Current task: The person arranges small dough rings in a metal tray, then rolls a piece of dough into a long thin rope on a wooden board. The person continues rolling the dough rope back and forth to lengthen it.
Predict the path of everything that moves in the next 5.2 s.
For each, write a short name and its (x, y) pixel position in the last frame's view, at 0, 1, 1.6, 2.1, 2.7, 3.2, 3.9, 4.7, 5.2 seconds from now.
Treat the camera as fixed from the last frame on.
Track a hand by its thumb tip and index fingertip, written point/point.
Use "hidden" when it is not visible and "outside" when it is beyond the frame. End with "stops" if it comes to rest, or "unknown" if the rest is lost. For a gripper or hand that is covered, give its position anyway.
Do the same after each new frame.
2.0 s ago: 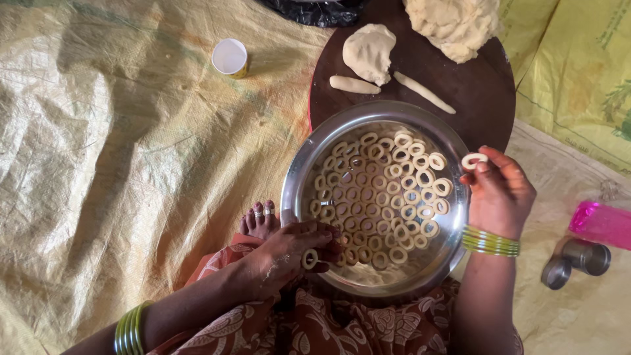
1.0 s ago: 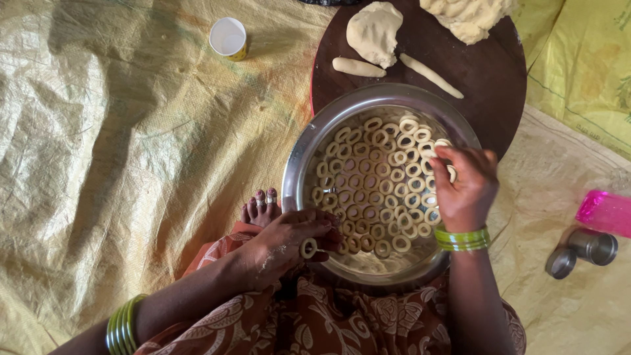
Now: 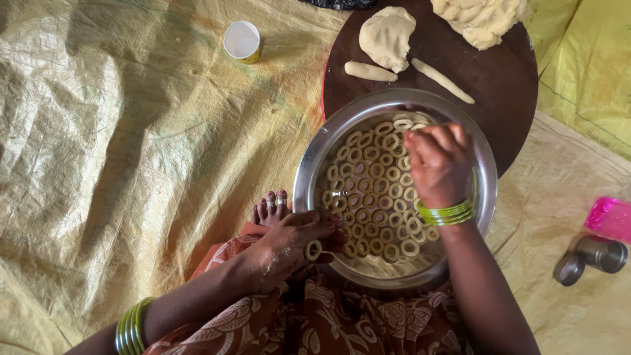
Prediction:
small dough ring: (314, 249) (312, 249) (313, 250) (313, 249) (312, 248) (313, 247) (311, 249) (320, 235) (330, 234)
small dough ring: hidden hidden hidden (450, 156) (449, 160) (448, 153) (447, 142) (441, 139) (441, 139)
left hand: (325, 258)/(338, 244) (327, 254)/(342, 241) (324, 252)/(339, 236) (323, 255)/(338, 240) (320, 238)/(339, 230) (318, 249)/(338, 230) (327, 254)/(341, 238) (298, 178)/(337, 198) (274, 171)/(337, 179)
right hand: (403, 134)/(410, 134) (373, 125)/(383, 124) (497, 157)/(496, 142) (452, 163)/(455, 161) (445, 167)/(449, 161) (407, 163)/(411, 166) (445, 156)/(455, 149) (437, 163)/(438, 160) (337, 249)/(336, 240)

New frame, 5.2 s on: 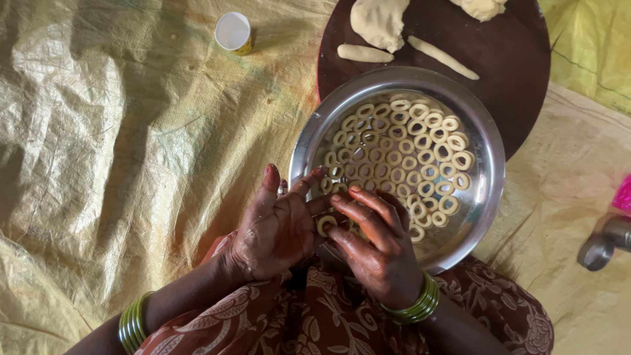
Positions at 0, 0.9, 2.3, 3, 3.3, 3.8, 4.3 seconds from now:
small steel tray of dough rings: (397, 172) (397, 172) (397, 172) (403, 166) (390, 166) (388, 169) outside
left hand: (264, 163)/(336, 169) (292, 170)/(346, 186) (346, 315)/(370, 290) (273, 184)/(278, 169) (295, 195)/(304, 188) (306, 200)/(312, 197) (130, 130)/(122, 127)
right hand: (337, 242)/(334, 232) (338, 251)/(341, 242) (364, 203)/(362, 197) (502, 187)/(517, 180) (482, 180)/(492, 170) (487, 186)/(484, 176) (543, 193)/(537, 183)

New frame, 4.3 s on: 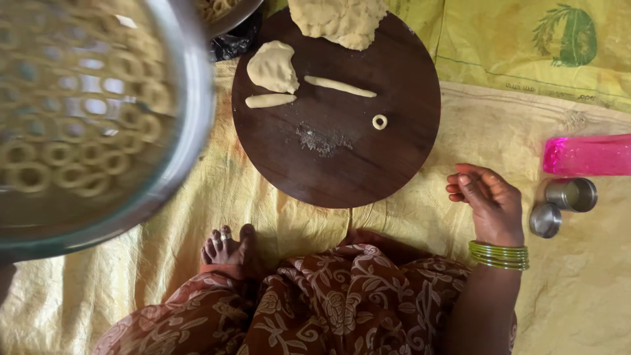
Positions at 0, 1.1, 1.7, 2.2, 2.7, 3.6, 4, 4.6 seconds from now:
small steel tray of dough rings: (64, 108) (264, 196) (296, 185) (303, 178) stops
small dough ring: (380, 122) (396, 129) (344, 172) (277, 229) hidden hidden hidden hidden
left hand: (69, 224)/(61, 224) (198, 245)/(202, 242) (226, 231)/(243, 231) (209, 231)/(238, 225) (207, 233)/(237, 228) (199, 234)/(233, 229) stops
right hand: (464, 178)/(459, 170) (396, 127)/(401, 117) (348, 174)/(351, 162) (276, 237)/(278, 226) (270, 247)/(266, 238) (341, 206)/(338, 199) (340, 197)/(332, 191) (341, 198)/(332, 178)

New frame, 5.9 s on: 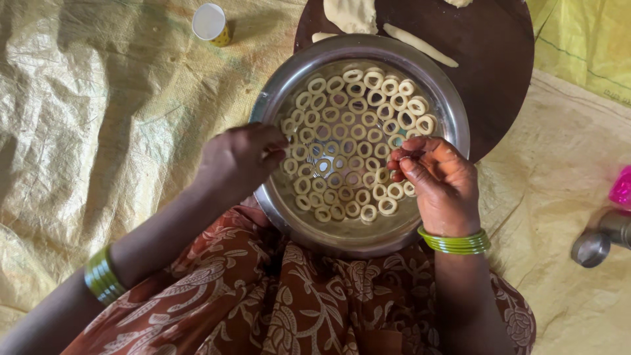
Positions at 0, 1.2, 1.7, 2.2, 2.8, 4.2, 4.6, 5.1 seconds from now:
left hand: (282, 149)/(285, 143) (267, 134)/(259, 129) (238, 184)/(225, 162) (226, 182)/(222, 164) (226, 184)/(220, 169) (235, 164)/(242, 154) (250, 174)/(251, 180) (250, 150)/(246, 147)
right hand: (407, 161)/(407, 146) (446, 144)/(450, 132) (377, 163)/(369, 159) (375, 172)/(378, 171) (382, 167)/(386, 161) (437, 139)/(448, 123) (431, 137)/(443, 135) (426, 144)/(425, 136)

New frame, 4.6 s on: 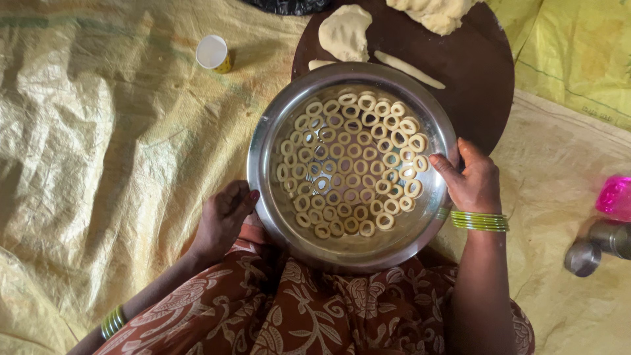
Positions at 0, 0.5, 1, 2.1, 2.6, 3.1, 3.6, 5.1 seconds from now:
small steel tray of dough rings: (352, 168) (354, 156) (384, 130) (528, 166) (565, 182) stops
long thin dough rope: (409, 69) (409, 69) (409, 69) (409, 69) (409, 69) (409, 69) (439, 47) (398, 95)
left hand: (254, 194)/(255, 200) (255, 171)/(250, 167) (293, 100)/(305, 99) (338, 208)/(349, 201) (333, 206)/(348, 196) (313, 211)/(328, 197) (317, 209)/(320, 189) (311, 209)/(317, 198)
right hand: (431, 157)/(443, 155) (426, 163)/(425, 155) (438, 170)/(433, 167) (468, 191)/(449, 195) (463, 176)/(421, 147) (474, 183)/(418, 144) (458, 68)/(462, 61) (355, 125)/(390, 76)

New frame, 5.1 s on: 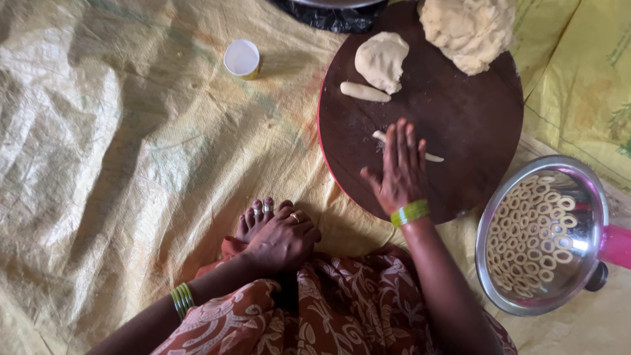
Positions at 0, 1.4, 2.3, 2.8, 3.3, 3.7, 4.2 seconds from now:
long thin dough rope: (407, 147) (402, 161) (401, 175) (407, 157) (400, 155) (399, 171) (404, 154)
right hand: (361, 169)/(396, 125) (338, 186)/(364, 138) (342, 216)/(366, 168) (362, 164)/(392, 123) (353, 169)/(378, 126) (347, 207)/(365, 162) (341, 167)/(368, 121)

